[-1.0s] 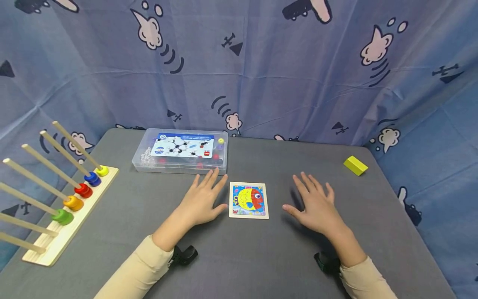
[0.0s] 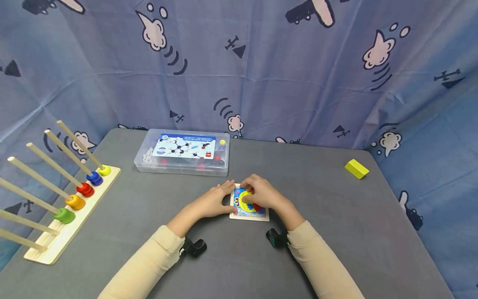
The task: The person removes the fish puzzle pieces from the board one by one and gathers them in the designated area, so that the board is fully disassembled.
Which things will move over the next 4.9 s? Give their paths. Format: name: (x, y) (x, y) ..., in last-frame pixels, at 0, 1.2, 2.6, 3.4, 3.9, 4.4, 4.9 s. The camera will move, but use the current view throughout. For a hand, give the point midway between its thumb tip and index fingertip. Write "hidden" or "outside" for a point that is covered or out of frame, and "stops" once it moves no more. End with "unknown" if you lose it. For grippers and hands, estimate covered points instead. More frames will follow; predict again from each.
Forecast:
blue corner puzzle piece with yellow patch: (240, 192) (243, 190) (293, 177) stops
right hand: (249, 194) (248, 191) (302, 176) (306, 174) (293, 174) (269, 181) (253, 189)

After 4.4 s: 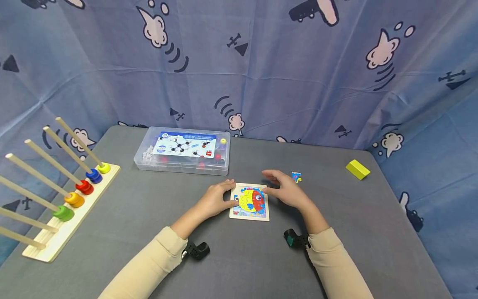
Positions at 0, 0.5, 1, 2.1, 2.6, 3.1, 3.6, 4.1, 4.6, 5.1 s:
yellow, red and blue fish-back puzzle piece: (249, 192) (249, 192) (249, 193) (248, 191) (250, 190) (282, 184) (309, 179) stops
right hand: (270, 181) (253, 189) (252, 194) (254, 191) (256, 189) (289, 182) (317, 178) (319, 178) (319, 176) (311, 179)

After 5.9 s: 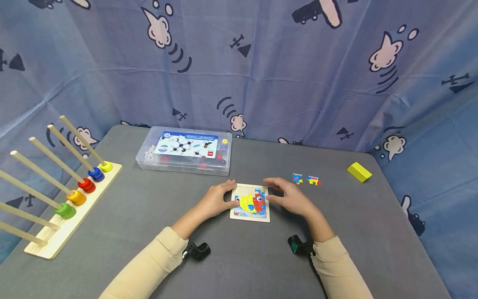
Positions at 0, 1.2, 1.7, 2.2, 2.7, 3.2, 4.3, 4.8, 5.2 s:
blue corner puzzle piece with red patch: (260, 193) (261, 193) (261, 192) (261, 192) (287, 187) (319, 184) (329, 184) stops
right hand: (273, 189) (266, 199) (266, 193) (267, 191) (294, 185) (326, 182) (338, 183) (322, 181) (282, 188)

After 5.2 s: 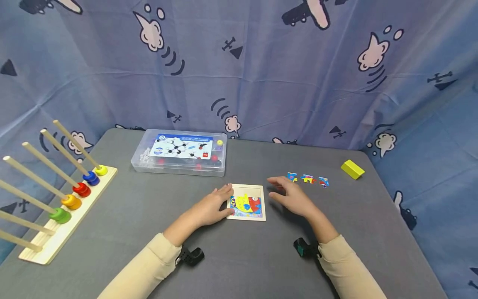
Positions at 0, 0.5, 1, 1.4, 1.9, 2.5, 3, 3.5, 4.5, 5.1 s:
yellow and blue fish-tail puzzle piece: (237, 201) (237, 201) (236, 201) (236, 201) (237, 200) (267, 189) (296, 190) (295, 190) hidden (294, 190)
right hand: (276, 187) (246, 200) (243, 201) (243, 201) (244, 201) (274, 189) (300, 189) (301, 190) (274, 189) (253, 198)

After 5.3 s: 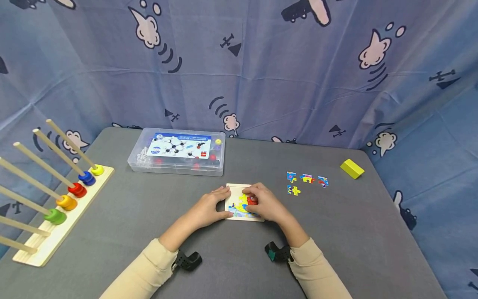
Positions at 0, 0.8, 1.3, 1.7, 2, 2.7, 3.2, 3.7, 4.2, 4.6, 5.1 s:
yellow fish-body puzzle piece: (245, 200) (245, 200) (247, 197) (267, 190) (289, 188) (308, 192) stops
right hand: (252, 200) (252, 200) (256, 196) (276, 189) (298, 186) (317, 190) (318, 189) (292, 186) (267, 195) (260, 203) (262, 202)

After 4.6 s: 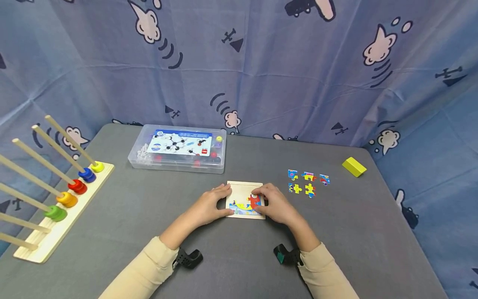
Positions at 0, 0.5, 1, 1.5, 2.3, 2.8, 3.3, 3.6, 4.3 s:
red fish-face puzzle piece: (255, 200) (255, 200) (260, 196) (286, 189) (322, 191) (325, 193) stops
right hand: (261, 201) (263, 200) (269, 194) (295, 189) (331, 190) (335, 192) (327, 186) (286, 185) (243, 207)

